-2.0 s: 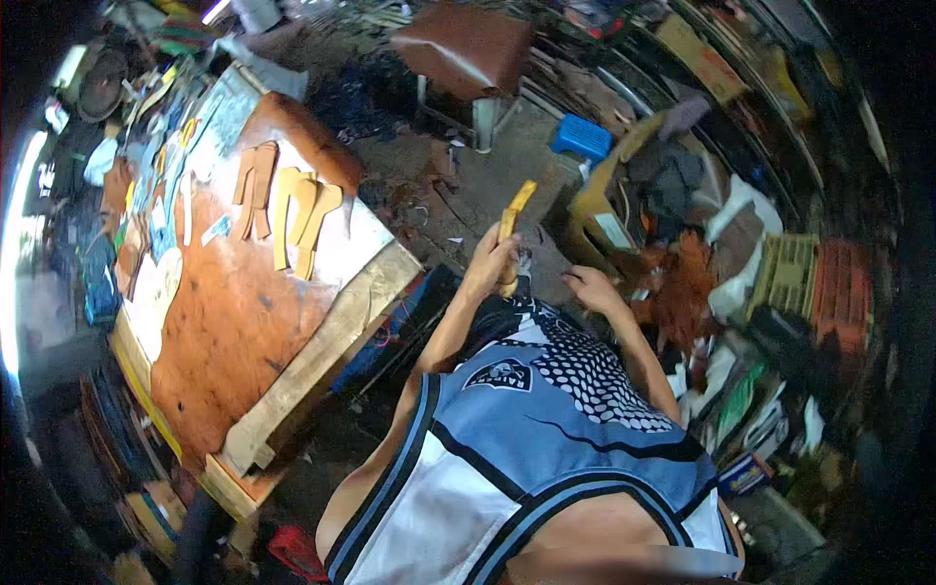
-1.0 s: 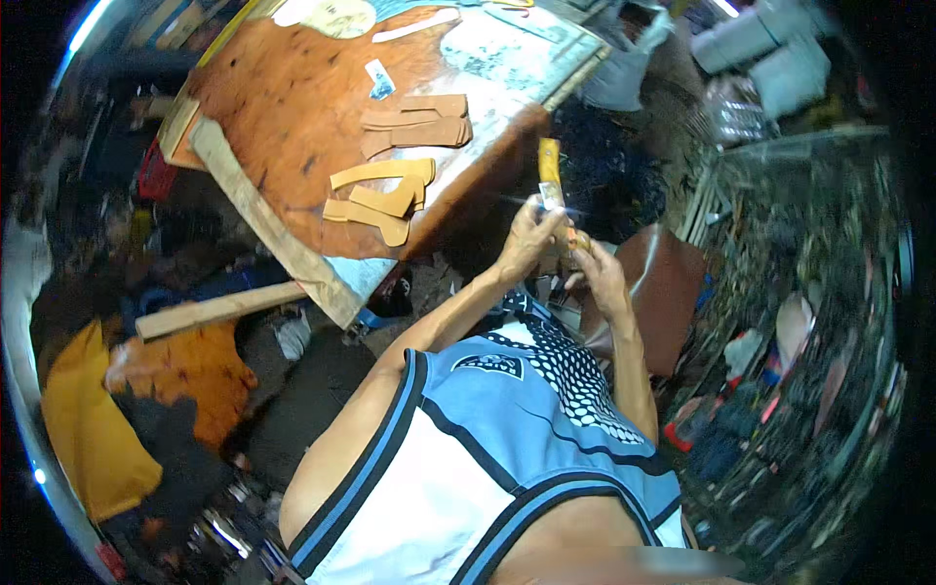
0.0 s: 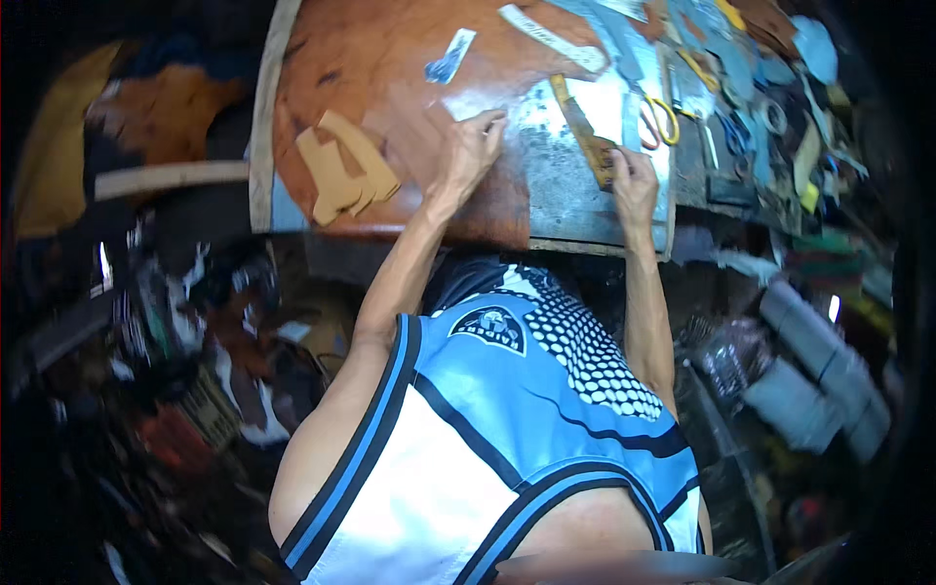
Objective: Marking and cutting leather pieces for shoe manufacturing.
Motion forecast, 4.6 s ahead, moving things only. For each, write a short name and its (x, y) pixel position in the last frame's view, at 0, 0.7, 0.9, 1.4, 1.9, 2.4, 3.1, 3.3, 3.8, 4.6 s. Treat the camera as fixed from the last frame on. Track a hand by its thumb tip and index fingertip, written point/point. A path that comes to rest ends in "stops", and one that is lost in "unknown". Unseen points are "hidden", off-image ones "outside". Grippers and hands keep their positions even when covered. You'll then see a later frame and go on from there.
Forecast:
short yellow pattern template: (479, 192) (431, 174) (422, 176) (428, 175) (427, 174) (419, 176) (429, 127) (430, 123) (432, 131) (548, 135)
left hand: (501, 121)/(497, 113) (407, 181)/(399, 175) (415, 182)/(408, 177) (417, 183)/(412, 177) (419, 185)/(415, 179) (413, 183)/(409, 179) (406, 123)/(411, 107) (406, 121)/(413, 105) (403, 125)/(425, 113) (537, 132)/(539, 120)
right hand: (615, 152)/(614, 147) (462, 168)/(462, 164) (447, 174)/(451, 169) (448, 172)/(457, 175) (448, 176)/(459, 169) (439, 180)/(446, 170) (472, 145)/(469, 124) (474, 138)/(472, 119) (479, 144)/(474, 122) (605, 157)/(588, 141)

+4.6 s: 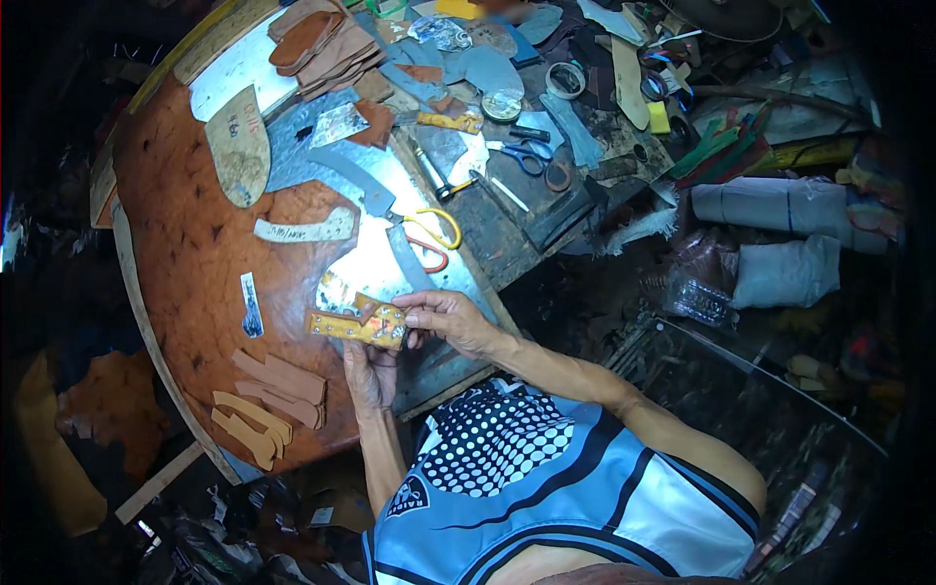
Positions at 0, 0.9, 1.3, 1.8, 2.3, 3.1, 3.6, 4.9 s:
short yellow pattern template: (360, 326) (364, 318) (356, 331) (359, 331) (354, 331) (328, 345) (288, 395) (288, 395)
gray metal template marked 10: hidden hidden hidden hidden hidden (428, 42) (383, 307) (309, 349)
blue-gray sole-shaped template: (491, 73) (490, 40) (474, 49) (489, 51) (489, 51) hidden hidden hidden
left hand: (347, 339)/(350, 307) (364, 353)/(367, 339) (355, 361)/(359, 352) (355, 362)/(361, 354) (358, 360)/(363, 351) (349, 344)/(359, 334) (291, 383)/(292, 382) (302, 362)/(314, 347)
right hand: (410, 317)/(393, 305) (454, 71)/(445, 60) (464, 52)/(449, 34) (403, 105)/(418, 85) (431, 59)/(438, 54) (417, 26)/(408, 31) (374, 285)/(365, 288) (344, 353)/(327, 327)

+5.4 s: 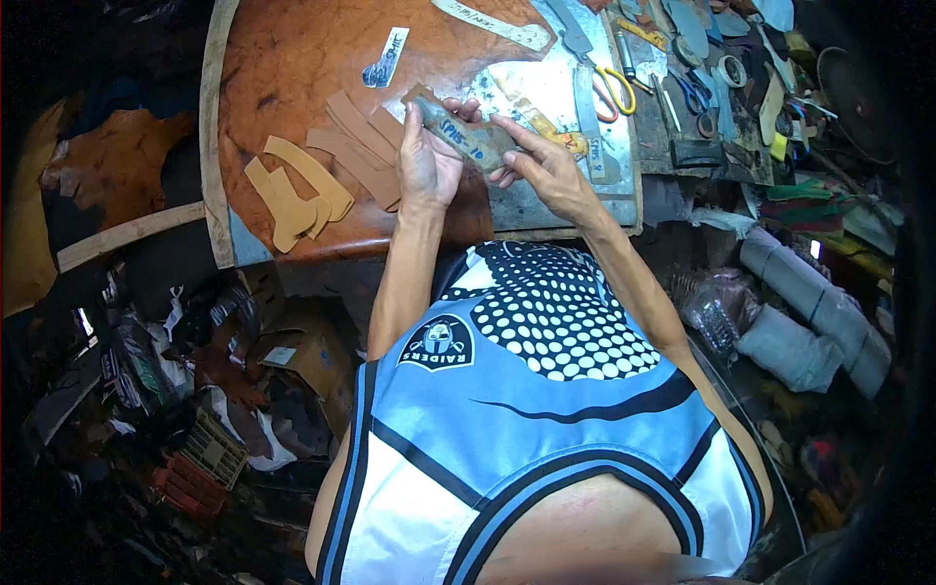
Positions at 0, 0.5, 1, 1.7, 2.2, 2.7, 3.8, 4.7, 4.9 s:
short yellow pattern template: (452, 135) (452, 135) (452, 135) (452, 135) (452, 135) (452, 135) (513, 114) (503, 167) (517, 167)
gray metal template marked 10: (458, 132) (464, 134) (459, 139) (453, 178) (456, 138) (448, 142) (501, 121) hidden hidden
brown cut leather piece: (455, 133) (462, 136) (455, 141) (456, 181) (394, 162) (370, 131) stops
left hand: (408, 106)/(445, 96) (402, 106)/(441, 90) (399, 107)/(427, 93) (419, 167)/(445, 152) (365, 150)/(383, 134) (428, 144)/(430, 135) (505, 137)/(516, 136) (486, 202)/(480, 146) (500, 190)/(508, 138)
right hand: (510, 154)/(498, 117) (512, 166)/(503, 124) (504, 169)/(495, 128) (495, 191)/(484, 164) (487, 165)/(482, 159) (484, 154)/(478, 149) (520, 168)/(530, 159) (543, 188)/(543, 183) (548, 195)/(549, 182)

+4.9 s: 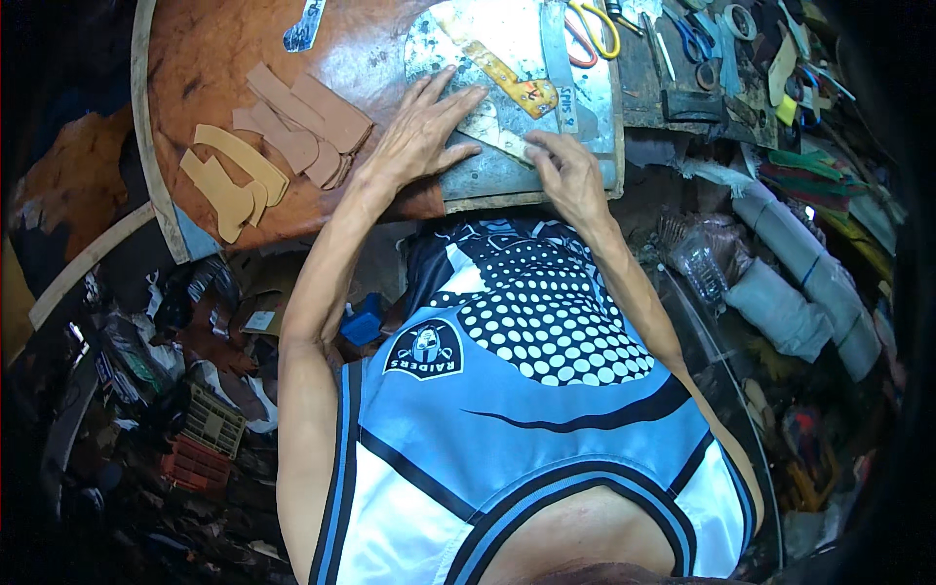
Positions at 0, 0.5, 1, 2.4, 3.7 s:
short yellow pattern template: (494, 135) (513, 137) (514, 137) (527, 138) (524, 140)
left hand: (475, 148)/(484, 89) (484, 151)/(480, 111) (481, 153)/(480, 132) stops
right hand: (534, 155)/(535, 139) (542, 173)/(543, 146) (547, 170)/(548, 144) (558, 176)/(566, 145) (558, 175)/(562, 157)

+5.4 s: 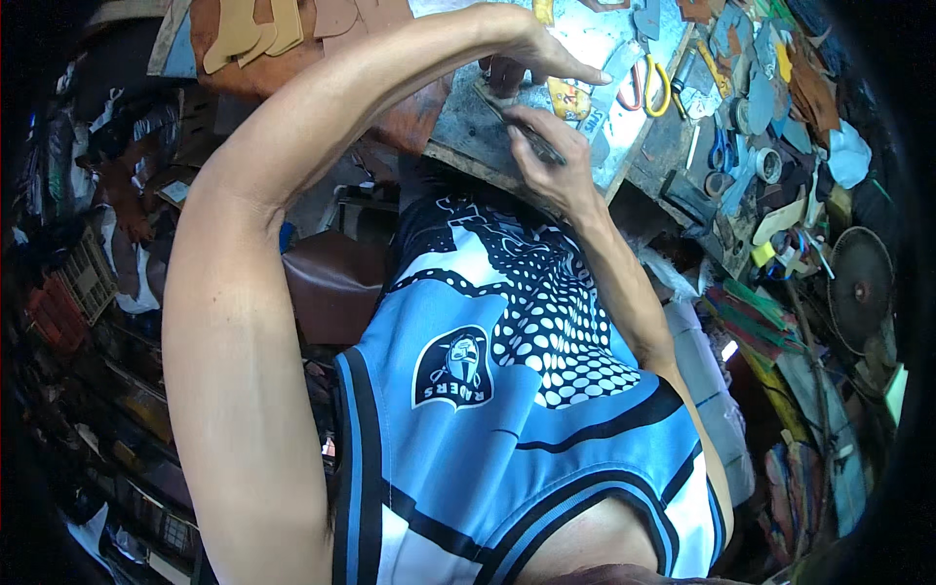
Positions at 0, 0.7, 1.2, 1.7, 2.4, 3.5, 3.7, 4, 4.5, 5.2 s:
black pen: (529, 135) (526, 125) (527, 125) (539, 130) (567, 157) (595, 174) (595, 165) (593, 166) (585, 157) (593, 152)
left hand: (488, 61)/(519, 99) (516, 47)/(567, 65) (509, 44)/(567, 63) (519, 91)/(555, 64) (527, 97)/(530, 91) (537, 127)/(519, 103) (534, 135)/(518, 109) stops
right hand: (517, 131)/(512, 110) (510, 124)/(505, 101) (516, 125)/(509, 103) (528, 130)/(525, 114) (550, 156)/(548, 142) (571, 162)/(572, 148) (567, 161)/(565, 153) (572, 161)/(571, 154) (557, 154)/(555, 150) (566, 148)/(565, 143)

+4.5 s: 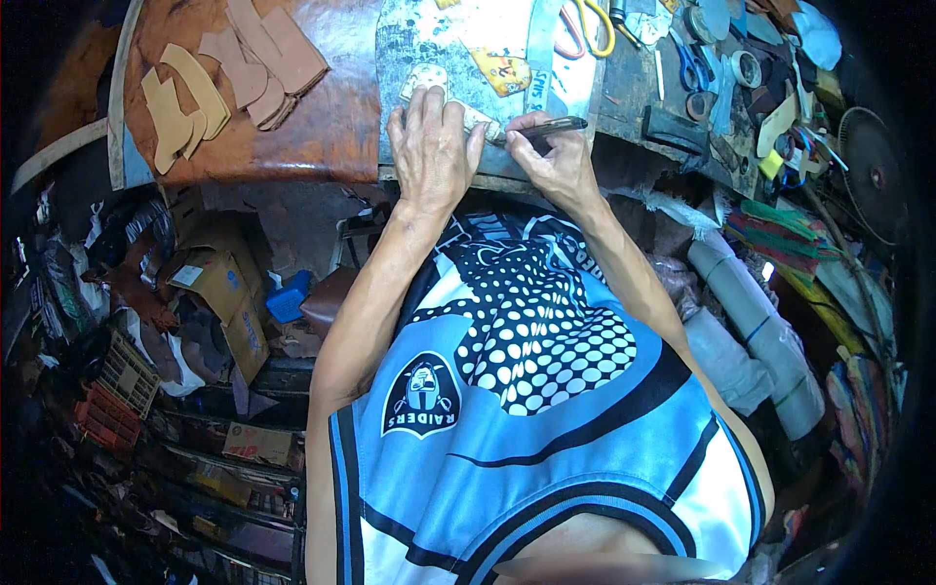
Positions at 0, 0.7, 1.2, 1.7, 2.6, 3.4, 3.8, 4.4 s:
black pen: (544, 129) (551, 120) (548, 126) (571, 100) (456, 47) (469, 50) (472, 48) (452, 54)
left hand: (481, 129)/(457, 112) (481, 130)/(458, 111) (482, 131)/(459, 112) (487, 133)/(465, 113) (487, 131)/(467, 95) (495, 137)/(472, 114) (496, 136)/(472, 116) (497, 139)/(471, 103)
right hand: (512, 136)/(510, 132) (519, 126)/(518, 121) (518, 129)/(518, 124) (533, 99)/(530, 86) (429, 70)/(434, 65) (438, 61)/(436, 52) (437, 58)/(433, 51) (422, 69)/(427, 63)

